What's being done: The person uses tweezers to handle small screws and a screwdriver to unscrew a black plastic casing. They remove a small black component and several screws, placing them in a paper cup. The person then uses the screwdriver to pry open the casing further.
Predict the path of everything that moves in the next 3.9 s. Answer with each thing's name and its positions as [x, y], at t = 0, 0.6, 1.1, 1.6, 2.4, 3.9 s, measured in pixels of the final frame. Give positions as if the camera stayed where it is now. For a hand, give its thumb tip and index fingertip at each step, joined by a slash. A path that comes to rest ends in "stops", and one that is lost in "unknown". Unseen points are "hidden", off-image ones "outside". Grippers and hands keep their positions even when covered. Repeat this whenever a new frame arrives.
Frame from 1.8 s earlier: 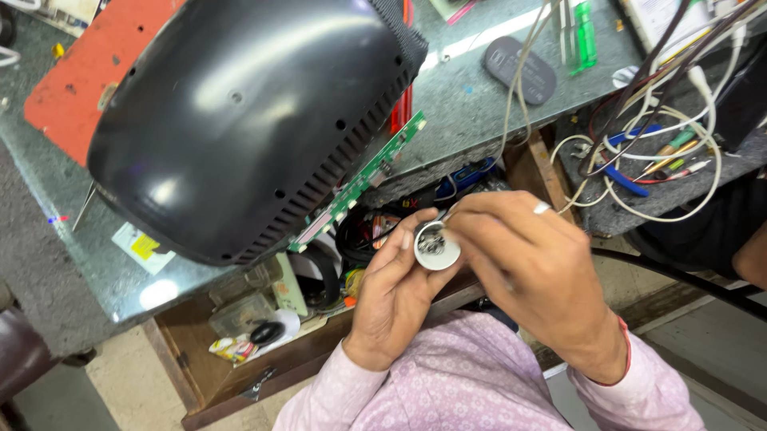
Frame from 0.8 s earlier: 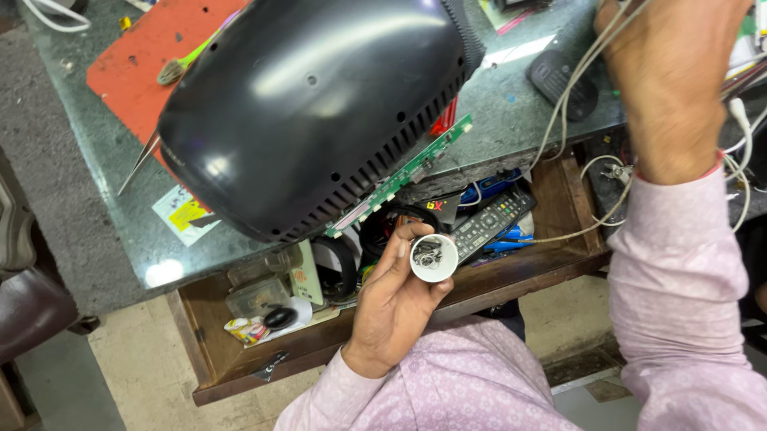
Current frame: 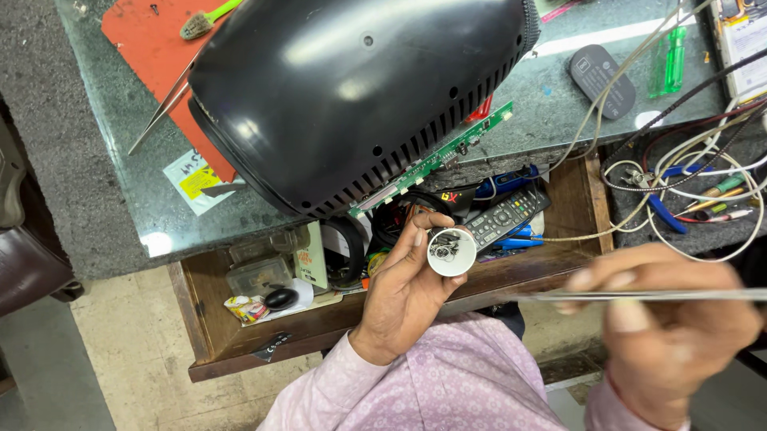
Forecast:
white paper cup: [452, 251] [448, 253] [447, 251] [432, 235] [407, 233] [411, 244]
wide-grip steel tweezers: [635, 296] [499, 275] [504, 280] [558, 304] [430, 238] [454, 285]
left hand: [417, 231]/[443, 221] [413, 228]/[443, 221] [409, 230]/[440, 223] [397, 222]/[429, 217] [368, 222]/[398, 214] [372, 221]/[401, 216]
right hand: [615, 286]/[633, 278] [478, 266]/[487, 249] [480, 267]/[493, 255] [527, 286]/[557, 271] [437, 283]/[443, 278] [437, 270]/[441, 263]

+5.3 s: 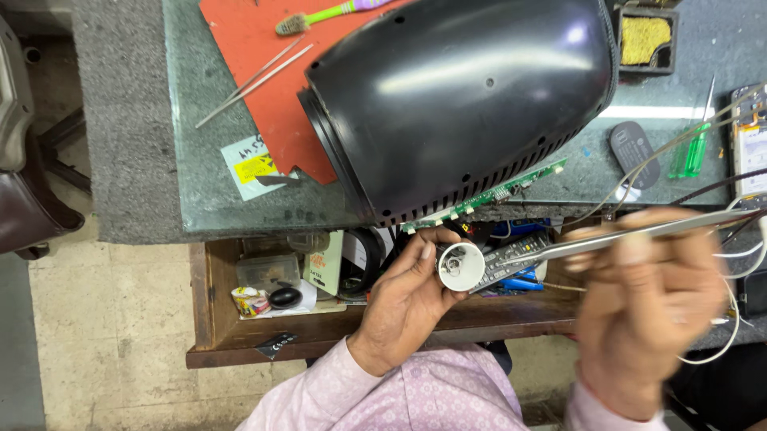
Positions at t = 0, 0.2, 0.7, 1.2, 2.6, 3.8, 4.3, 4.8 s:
white paper cup: [461, 266] [467, 273] [458, 265] [437, 329] outside hidden hidden hidden
wide-grip steel tweezers: [629, 237] [707, 174] [534, 22] [530, 47] [578, 36] [680, 24] [733, 51] [753, 42]
left hand: [425, 245]/[451, 240] [431, 247]/[455, 244] [416, 236]/[442, 234] [401, 262]/[445, 294] outside outside outside outside
right hand: [633, 246]/[635, 245] [741, 180]/[727, 174] [552, 73]/[533, 32] [589, 114]/[538, 77] [604, 93]/[590, 30] [676, 43]/outside [721, 39]/[758, 37] [730, 31]/outside

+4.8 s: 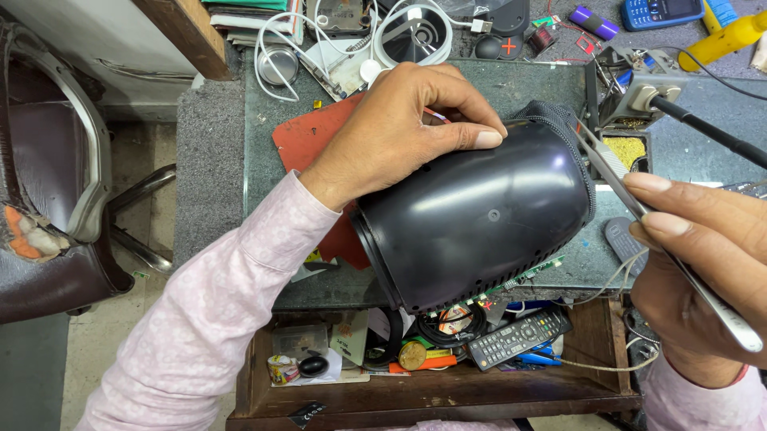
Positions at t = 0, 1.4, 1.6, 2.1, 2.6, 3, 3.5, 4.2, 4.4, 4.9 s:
wide-grip steel tweezers: [657, 227] [612, 193] [592, 186] [592, 218] stops
small green screwdriver: hidden [696, 231] [696, 231] [696, 231] [696, 231] [696, 231] [696, 231] [608, 425] [624, 375] [668, 236]
left hand: [493, 140]/[495, 130] [413, 93]/[417, 84] [432, 94]/[439, 83] outside/[583, 422] outside outside [491, 380]/[515, 380] outside/[595, 410] outside outside/[536, 415]
right hand: [647, 212]/[672, 218] [624, 221]/[637, 202] [627, 204]/[647, 183] outside [653, 298]/[639, 272] [623, 272]/[603, 235] outside [642, 418]/[652, 401] [590, 409]/[590, 401] [712, 275]/[742, 269]

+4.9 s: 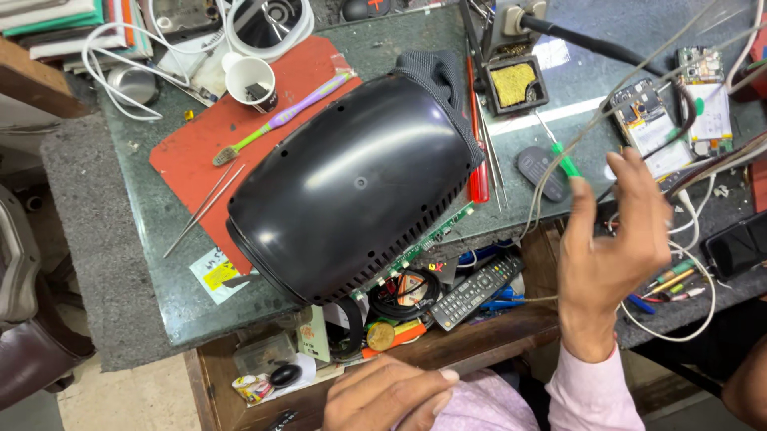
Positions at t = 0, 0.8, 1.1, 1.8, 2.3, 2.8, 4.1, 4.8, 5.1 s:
long red-handled screwdriver: [477, 168] [581, 239] [449, 425] [460, 362] [423, 400] [418, 380] outside [377, 428] outside
orange plastic shaft sleeve: [471, 93] [553, 163] [383, 389] outside [356, 402] [355, 383] [330, 381] [319, 361] [309, 377]
left hand: [449, 389]/[445, 372] [470, 407]/[472, 377] outside/[406, 373] outside/[255, 402] outside/[312, 413] [299, 424]/[305, 393] [291, 410]/[334, 400] outside/[379, 417] outside
right hand: [585, 186]/[607, 172] [602, 302]/[607, 299] [540, 418]/[523, 379] [474, 371]/[455, 337] [444, 398]/[438, 374] [452, 371]/[439, 350] [394, 430]/outside [385, 412]/[380, 418] outside

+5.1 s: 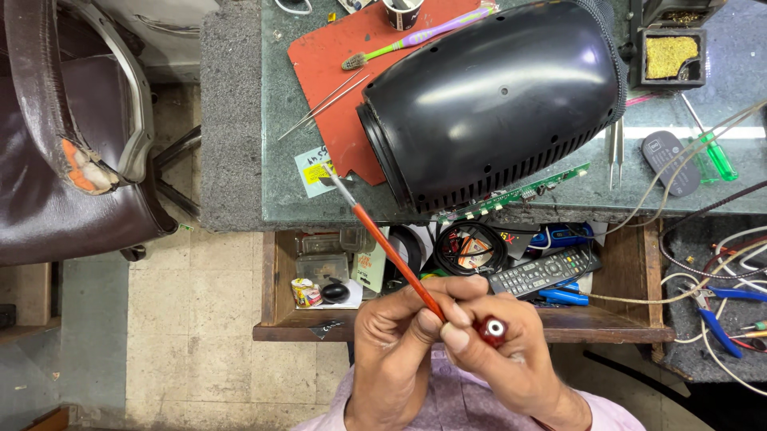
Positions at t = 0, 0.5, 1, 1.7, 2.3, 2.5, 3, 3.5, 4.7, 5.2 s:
long red-handled screwdriver: [467, 327] [458, 351] [660, 303] [571, 311] [437, 313] [427, 286] [430, 289] [441, 290] [461, 286] [689, 245]
orange plastic shaft sleeve: [399, 263] [336, 235] [410, 266] [339, 262] stops
left hand: [436, 313]/[459, 317] [383, 290]/[396, 300] [378, 300]/[374, 297] [296, 282]/[297, 284] [405, 292]/[419, 274] [371, 267]/[387, 259] [374, 270]/[389, 263] [399, 276]/[410, 276] [443, 263]/[463, 270] [436, 189]/[414, 112]
right hand: [453, 334]/[451, 344] [450, 361]/[472, 371] [640, 322]/[632, 324] [561, 323]/[562, 323] [459, 334]/[466, 330] [475, 313]/[465, 270] [468, 320]/[468, 281] [484, 313]/[489, 292] [500, 320]/[516, 289] outside

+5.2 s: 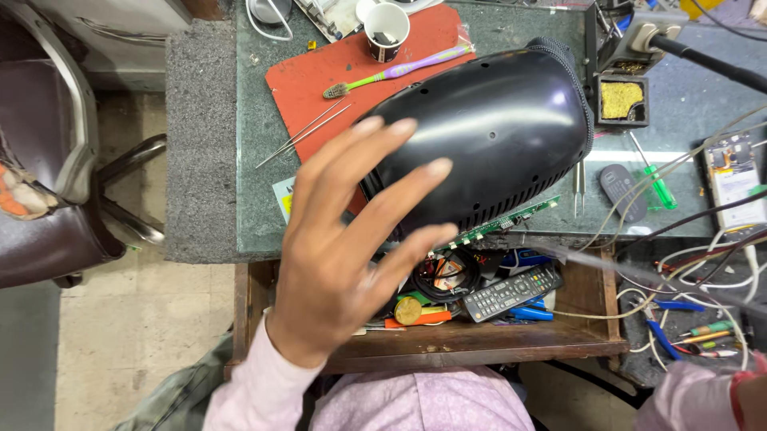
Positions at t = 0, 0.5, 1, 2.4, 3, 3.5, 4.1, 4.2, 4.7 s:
long red-handled screwdriver: [659, 281] [629, 234] [581, 225] [576, 231] [578, 229] [564, 240] [566, 232] [558, 238] [562, 240]
left hand: [446, 240]/[429, 170] [485, 163]/[469, 48] [475, 163]/[472, 58] [479, 165]/[481, 66] [483, 167]/[488, 65] [484, 166]/[488, 65] [485, 167]/[490, 66] [482, 168]/[486, 69] [480, 169]/[485, 71]
right hand: [749, 314]/[747, 294] [703, 246]/[700, 219] [592, 246]/[660, 186] [618, 252]/[622, 222] [648, 257]/[627, 235] [614, 261]/[607, 228] [605, 279]/[616, 249] [610, 264]/[628, 232] [620, 259]/[638, 219]

